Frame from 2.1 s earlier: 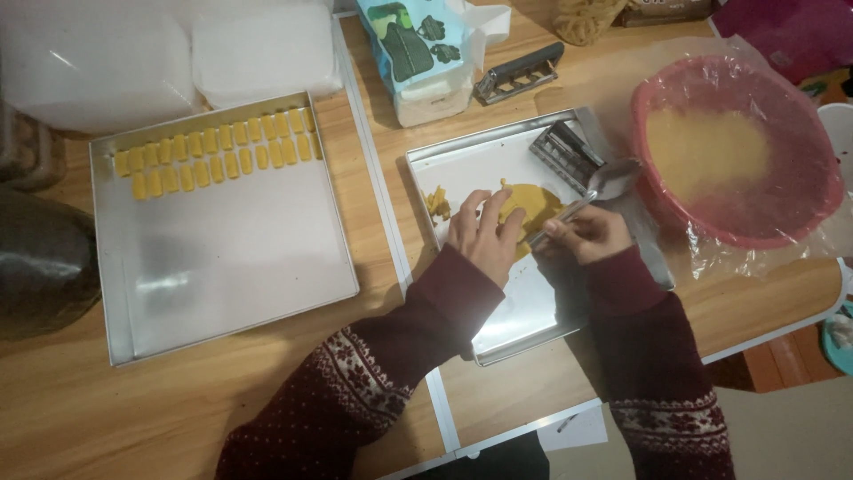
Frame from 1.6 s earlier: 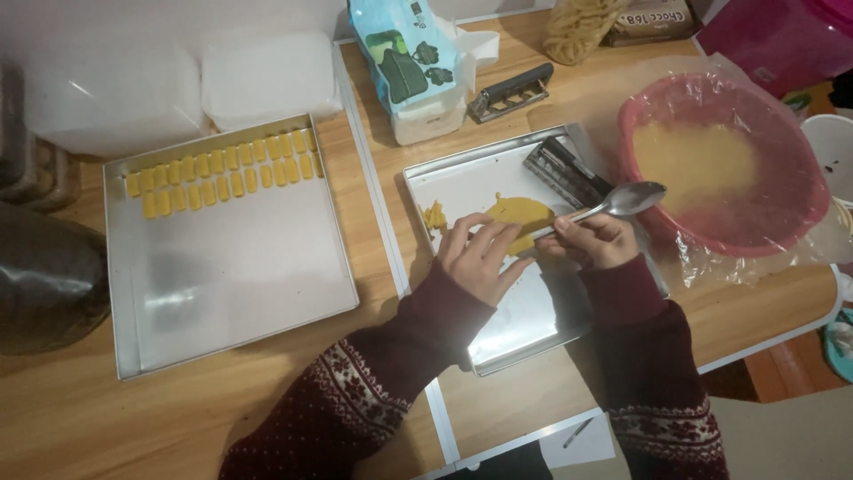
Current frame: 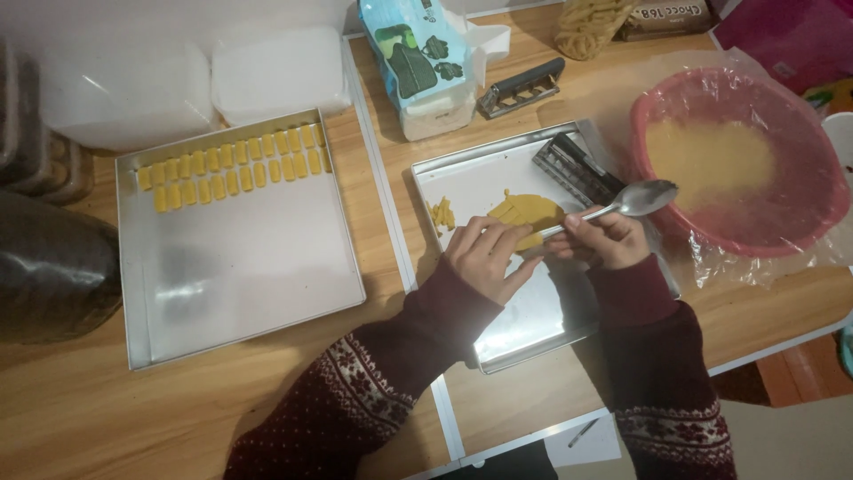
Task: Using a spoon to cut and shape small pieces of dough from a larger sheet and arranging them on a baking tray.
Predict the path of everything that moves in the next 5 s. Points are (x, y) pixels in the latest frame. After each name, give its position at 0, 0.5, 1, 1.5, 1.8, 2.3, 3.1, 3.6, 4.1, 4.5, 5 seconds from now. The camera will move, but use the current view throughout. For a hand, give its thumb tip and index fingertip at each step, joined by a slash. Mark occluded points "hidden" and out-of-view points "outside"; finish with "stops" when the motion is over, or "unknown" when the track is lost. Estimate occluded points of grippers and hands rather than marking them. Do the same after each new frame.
metal spoon: (604, 211) (607, 209) (596, 216) (608, 201) (596, 200) (587, 204) (549, 230) (548, 233) (599, 204) (598, 210) (594, 216)
small rectangular piece of yellow dough: (528, 243) (532, 242) (524, 250) (542, 247) (553, 264) (548, 269) (546, 307) (543, 311) (533, 250) (522, 243) (516, 248)
left hand: (539, 256)/(531, 232) (534, 253)/(527, 234) (535, 255)/(528, 241) (546, 267)/(534, 227) (547, 297)/(553, 247) (544, 290)/(548, 254) (543, 332)/(561, 290) (543, 332)/(560, 303) (546, 275)/(538, 230) (531, 254)/(527, 232) (530, 254)/(528, 232)
right hand: (565, 220)/(564, 224) (577, 217)/(571, 219) (560, 228)/(557, 225) (583, 207)/(571, 217) (576, 210)/(563, 225) (571, 220)/(560, 232) (538, 244)/(530, 263) (537, 247)/(533, 269) (571, 213)/(564, 217) (567, 211)/(563, 228) (563, 218)/(559, 222)

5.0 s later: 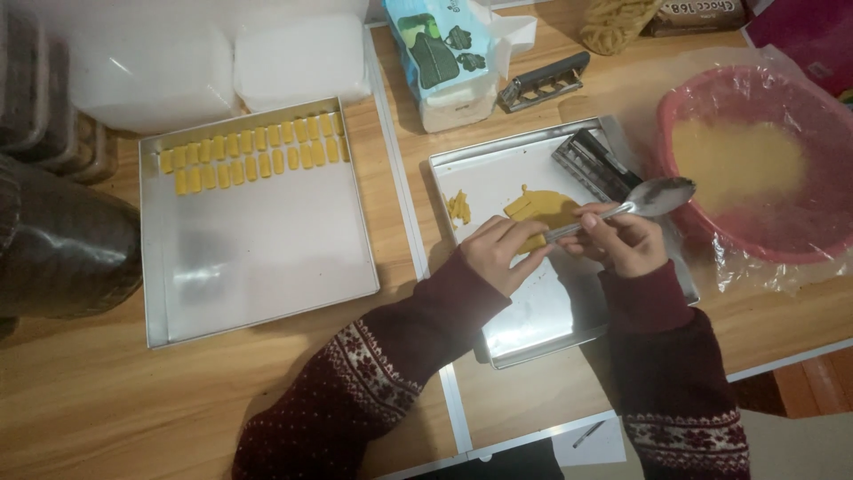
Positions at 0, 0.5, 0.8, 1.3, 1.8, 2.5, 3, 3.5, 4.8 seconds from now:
metal spoon: (613, 213) (612, 205) (606, 205) (615, 203) (620, 202) (616, 212) (623, 209) (640, 202) (616, 207)
small rectangular piece of yellow dough: (532, 243) (562, 259) (557, 269) (557, 256) (557, 257) (531, 242) (534, 241) (524, 234) hidden
left hand: (546, 250)/(545, 227) (556, 293)/(571, 242) (558, 289)/(566, 255) (561, 283)/(566, 231) (562, 280)/(568, 239) (546, 249)/(543, 230) (544, 249)/(543, 231) (542, 245)/(538, 213) (164, 147)/(159, 148)
right hand: (582, 215)/(576, 218) (603, 205)/(587, 219) (591, 213)/(576, 225) (600, 208)/(587, 219) (602, 209)/(588, 218) (577, 227)/(573, 221) (598, 208)/(594, 210) (617, 204)/(615, 208) (596, 210)/(594, 211)

